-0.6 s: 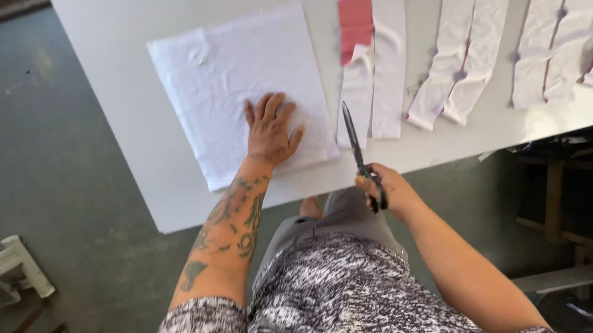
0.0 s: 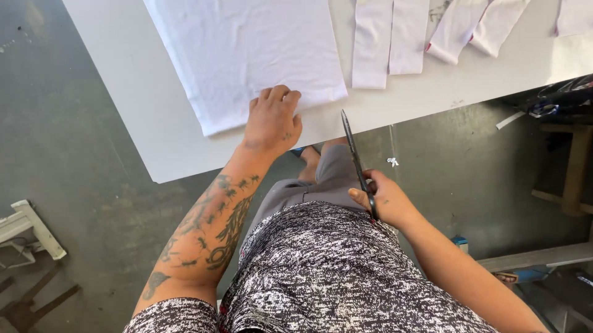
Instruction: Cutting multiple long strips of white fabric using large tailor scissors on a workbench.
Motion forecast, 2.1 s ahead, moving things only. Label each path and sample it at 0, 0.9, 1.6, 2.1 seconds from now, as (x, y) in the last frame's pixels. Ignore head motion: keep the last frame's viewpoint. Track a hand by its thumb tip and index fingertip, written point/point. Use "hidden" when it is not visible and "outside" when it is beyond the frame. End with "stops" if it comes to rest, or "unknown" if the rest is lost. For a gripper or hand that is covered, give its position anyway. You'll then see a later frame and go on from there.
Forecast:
large black tailor scissors: (359, 168) (323, 136) (325, 138) (322, 124)
left hand: (296, 120)/(296, 99) (298, 128)/(309, 103) stops
right hand: (347, 190)/(358, 180) (310, 165)/(326, 157) (315, 165)/(328, 161) (310, 150)/(325, 149)

